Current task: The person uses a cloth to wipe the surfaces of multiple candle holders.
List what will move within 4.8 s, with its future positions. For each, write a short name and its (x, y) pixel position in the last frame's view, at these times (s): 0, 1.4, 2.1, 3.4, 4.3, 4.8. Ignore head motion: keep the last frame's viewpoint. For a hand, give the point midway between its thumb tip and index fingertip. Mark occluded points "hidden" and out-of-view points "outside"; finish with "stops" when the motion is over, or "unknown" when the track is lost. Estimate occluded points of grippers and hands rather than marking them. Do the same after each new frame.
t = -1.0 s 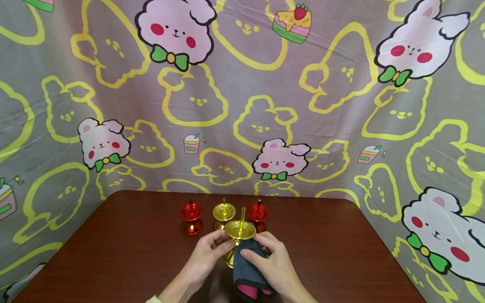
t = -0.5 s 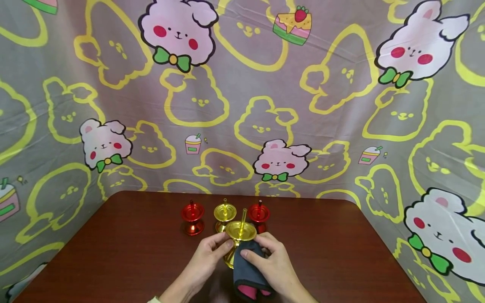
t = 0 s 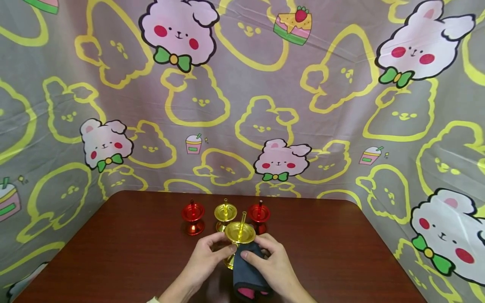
gold candle holder: (239, 241) (242, 240) (241, 241) (242, 242) (242, 240) (258, 239)
dark gray and pink cloth: (249, 272) (252, 272) (251, 272) (254, 272) (265, 268) (285, 269)
left hand: (237, 243) (239, 241) (238, 242) (242, 243) (242, 241) (257, 240)
right hand: (242, 247) (243, 248) (244, 247) (245, 247) (262, 245) (283, 245)

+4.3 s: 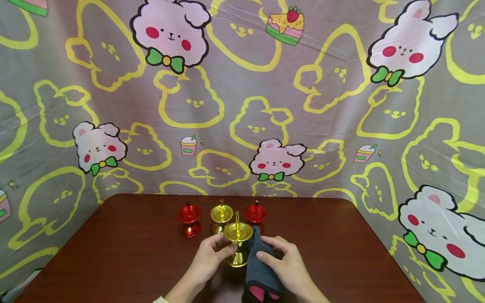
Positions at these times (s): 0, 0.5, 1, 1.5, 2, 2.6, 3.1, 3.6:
gold candle holder: (238, 242) (254, 240) (276, 230) (289, 224) (291, 222) (289, 220) stops
dark gray and pink cloth: (261, 269) (281, 270) (301, 266) (354, 281) (359, 266) (332, 241) (327, 240) (324, 244)
left hand: (238, 242) (253, 241) (276, 232) (290, 227) (291, 223) (289, 222) (287, 220) (281, 220)
right hand: (258, 246) (278, 246) (316, 243) (363, 254) (354, 234) (328, 204) (322, 206) (314, 222)

